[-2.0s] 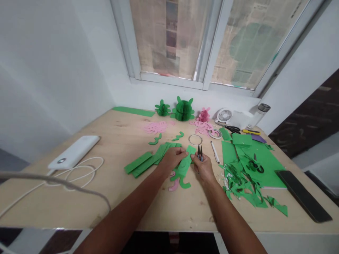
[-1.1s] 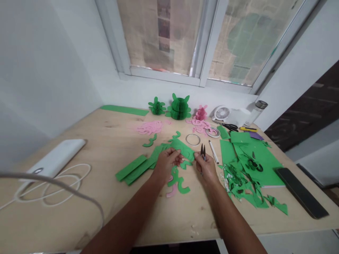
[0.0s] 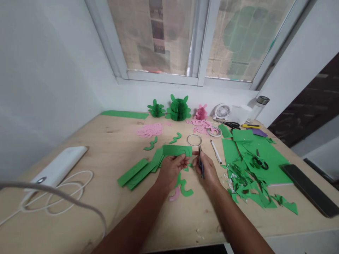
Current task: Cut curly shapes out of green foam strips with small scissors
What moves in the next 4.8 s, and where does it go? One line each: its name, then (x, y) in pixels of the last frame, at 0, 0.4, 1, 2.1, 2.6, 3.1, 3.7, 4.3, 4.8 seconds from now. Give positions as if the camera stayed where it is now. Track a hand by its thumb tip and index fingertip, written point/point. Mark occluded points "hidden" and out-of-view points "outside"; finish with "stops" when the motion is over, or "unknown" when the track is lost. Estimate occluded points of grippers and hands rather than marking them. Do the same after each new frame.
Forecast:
small thread snip scissors: (201, 161) (196, 163) (196, 165) stops
right hand: (200, 152)/(192, 155) (196, 154)/(187, 161) (196, 154)/(190, 165) stops

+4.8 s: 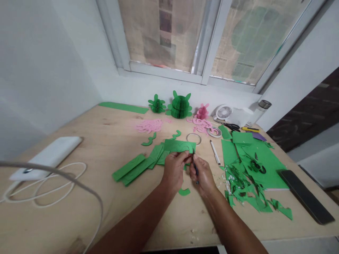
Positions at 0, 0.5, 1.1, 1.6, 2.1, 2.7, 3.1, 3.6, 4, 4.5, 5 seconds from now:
left hand: (192, 152)/(189, 155) (191, 151)/(188, 157) (191, 152)/(187, 159) (191, 151)/(187, 157) (190, 152)/(185, 159) (192, 152)/(186, 159) (192, 152)/(184, 160) (191, 150)/(186, 161) (192, 152)/(185, 161) (191, 152)/(187, 159) (192, 153)/(190, 156)

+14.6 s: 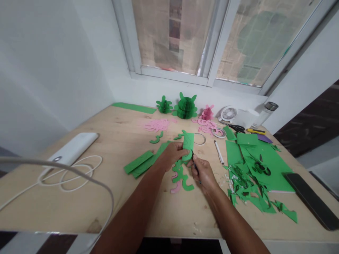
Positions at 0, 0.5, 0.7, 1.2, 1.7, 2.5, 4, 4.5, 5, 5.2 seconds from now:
left hand: (191, 153)/(189, 156) (189, 153)/(186, 156) (189, 153)/(187, 155) (189, 150)/(183, 154) (190, 151)/(182, 155) (188, 153)/(182, 156) (187, 155)/(183, 157) (186, 156)/(181, 158) (187, 155)/(182, 157) (188, 152)/(181, 155)

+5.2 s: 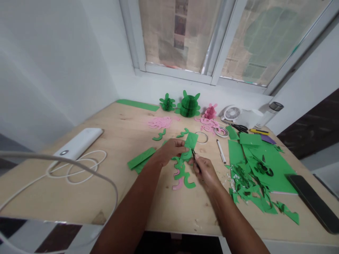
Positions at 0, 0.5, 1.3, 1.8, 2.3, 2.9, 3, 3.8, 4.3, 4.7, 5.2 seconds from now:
small thread snip scissors: (195, 159) (202, 154) (209, 153) (201, 162) (206, 156) (211, 155) (211, 155) (208, 155) (202, 165) (202, 167) (204, 168)
green foam strip: (190, 144) (191, 139) (198, 147) (190, 154) (193, 153) (198, 154) (199, 155) (193, 148) stops
left hand: (191, 150)/(184, 152) (194, 144)/(188, 145) (198, 149)/(195, 149) (196, 144)/(192, 149) (198, 150)/(194, 152) (201, 155)/(198, 157) (201, 156)/(199, 158) (196, 148)/(193, 152) (196, 147)/(192, 151) (197, 149)/(195, 153) (199, 150)/(196, 152)
right hand: (195, 153)/(190, 165) (198, 153)/(196, 160) (202, 153)/(202, 156) (195, 162)/(195, 166) (200, 155)/(198, 158) (204, 152)/(201, 154) (204, 152)/(201, 153) (201, 153)/(198, 158) (200, 153)/(198, 168) (200, 153)/(194, 165) (201, 154)/(198, 168)

